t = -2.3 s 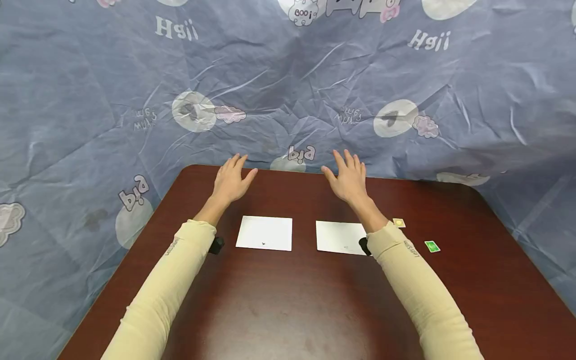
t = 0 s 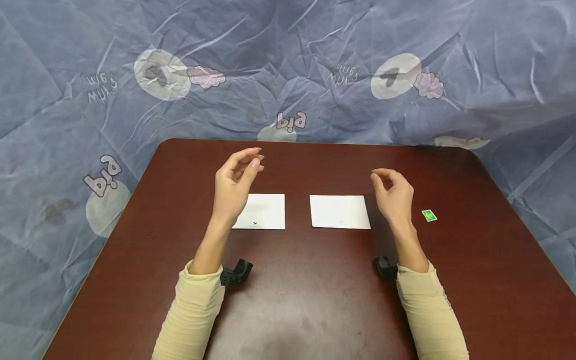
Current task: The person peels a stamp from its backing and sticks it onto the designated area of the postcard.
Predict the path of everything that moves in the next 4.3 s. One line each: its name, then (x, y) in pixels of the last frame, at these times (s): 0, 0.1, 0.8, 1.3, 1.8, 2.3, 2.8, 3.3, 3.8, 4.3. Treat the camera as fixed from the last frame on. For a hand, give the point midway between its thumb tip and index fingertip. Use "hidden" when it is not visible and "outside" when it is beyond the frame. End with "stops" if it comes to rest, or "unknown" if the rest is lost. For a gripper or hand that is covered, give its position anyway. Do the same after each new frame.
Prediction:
right hand: (382, 173) (386, 172) (407, 174) (406, 184) (403, 188) (406, 192) (399, 192) (398, 196) (405, 194) (400, 196)

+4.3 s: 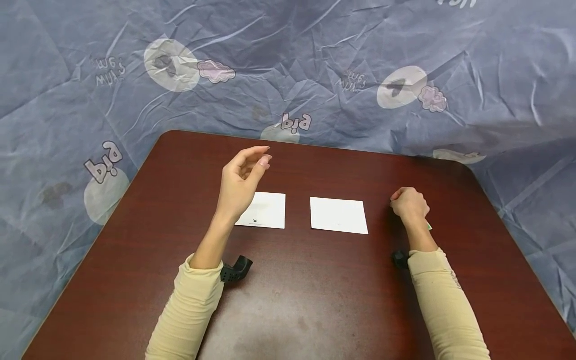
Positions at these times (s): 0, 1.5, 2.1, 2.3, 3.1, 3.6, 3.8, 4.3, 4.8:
yellow stamp: (393, 204) (364, 191) (343, 190) (337, 191) (314, 196) (315, 194) (315, 194) (313, 192) (309, 191)
left hand: (273, 154) (286, 162) (293, 168) (300, 174) (320, 201) (319, 199) (317, 197) (313, 191) (311, 189)
right hand: (400, 203) (370, 186) (347, 185) (340, 185) (318, 189) stops

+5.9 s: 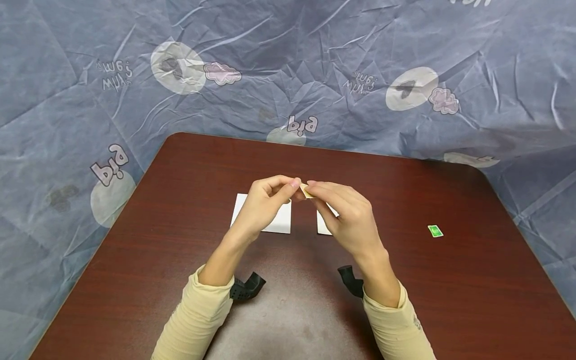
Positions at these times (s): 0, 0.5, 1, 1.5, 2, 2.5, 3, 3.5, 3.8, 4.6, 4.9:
left hand: (308, 186) (317, 188) (314, 188) (316, 188) (315, 189) (315, 190) (316, 191) stops

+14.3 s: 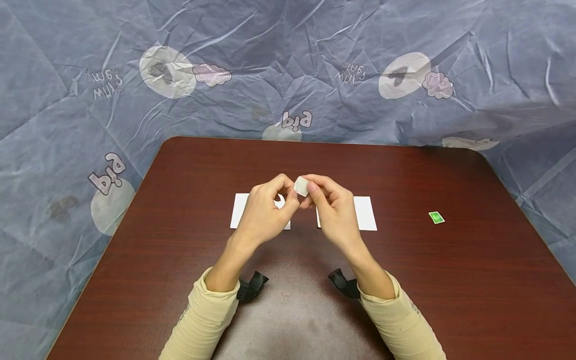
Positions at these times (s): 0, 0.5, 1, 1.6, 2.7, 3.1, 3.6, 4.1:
yellow stamp: (302, 186) (302, 186) (303, 184) (304, 184) (303, 183) (305, 183) (312, 181) (313, 180)
white stamp backing paper: hidden hidden (297, 193) (295, 184) (252, 156) (210, 144) (173, 141) (134, 147)
left hand: (298, 197) (298, 197) (299, 196) (300, 190) (253, 164) (214, 151) (180, 150) (143, 154)
right hand: (310, 182) (311, 181) (311, 181) (312, 180) (312, 179) (314, 179) (321, 177) (323, 176)

